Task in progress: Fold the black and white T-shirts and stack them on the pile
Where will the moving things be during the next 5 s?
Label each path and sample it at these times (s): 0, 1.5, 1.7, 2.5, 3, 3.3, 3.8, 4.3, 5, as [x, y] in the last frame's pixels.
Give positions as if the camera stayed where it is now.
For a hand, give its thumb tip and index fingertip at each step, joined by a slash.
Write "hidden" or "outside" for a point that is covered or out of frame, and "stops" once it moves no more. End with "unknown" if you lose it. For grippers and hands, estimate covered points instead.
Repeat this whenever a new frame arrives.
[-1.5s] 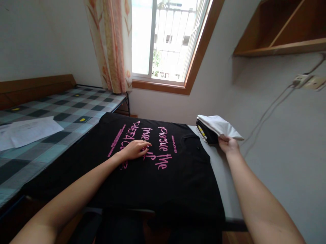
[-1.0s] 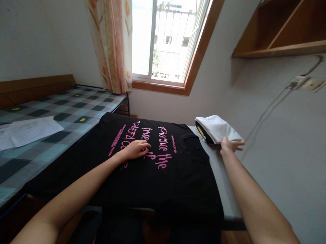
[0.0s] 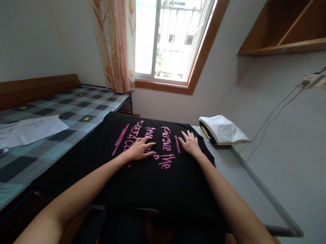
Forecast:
black T-shirt with pink lettering: [150, 161] [149, 152] [150, 148] [152, 137] [151, 136] [153, 137] stops
left hand: [154, 153]/[156, 144] [133, 143]/[129, 133] unknown
right hand: [179, 138]/[182, 132] [180, 152]/[185, 144] unknown

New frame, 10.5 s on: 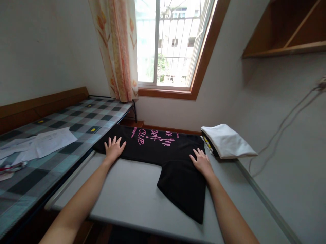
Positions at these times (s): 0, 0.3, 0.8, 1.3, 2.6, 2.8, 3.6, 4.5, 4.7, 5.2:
left hand: [126, 143]/[121, 138] [125, 144]/[120, 140] [154, 163]/[162, 160] [164, 182]/[176, 172] [164, 153]/[166, 149] [162, 152]/[165, 149] [164, 156]/[163, 148] [164, 155]/[163, 146] [169, 159]/[170, 156] [170, 163]/[171, 161]
right hand: [191, 156]/[194, 150] [191, 156]/[193, 150] [191, 156]/[193, 150] [199, 152]/[196, 151] [194, 155]/[192, 153] [195, 153]/[194, 151] [193, 155]/[191, 153] [182, 147]/[182, 142] [194, 151]/[196, 149] [198, 155]/[197, 155]

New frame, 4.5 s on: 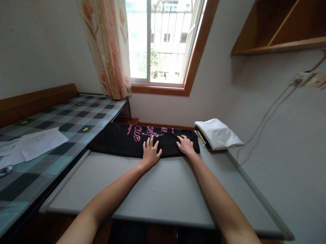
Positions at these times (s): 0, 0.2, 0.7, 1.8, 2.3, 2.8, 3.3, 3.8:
left hand: [161, 150]/[159, 142] [166, 154]/[167, 150] [167, 157]/[168, 156] [161, 152]/[165, 153] [169, 160]/[172, 158] [167, 159]/[171, 156] [166, 158]/[169, 152] [130, 156]/[136, 154]
right hand: [178, 142]/[177, 137] [189, 144]/[190, 143] [192, 148]/[192, 148] [192, 147]/[193, 150] [181, 147]/[181, 150] [181, 149]/[184, 155] [182, 150]/[185, 155] [188, 157]/[186, 156]

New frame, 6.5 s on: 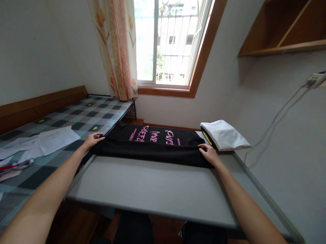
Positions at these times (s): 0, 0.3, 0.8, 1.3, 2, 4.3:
left hand: [107, 137]/[104, 136] [103, 143]/[100, 145] [95, 138]/[93, 134] [98, 143]/[90, 147] [100, 153]/[97, 151] [103, 138]/[101, 137]

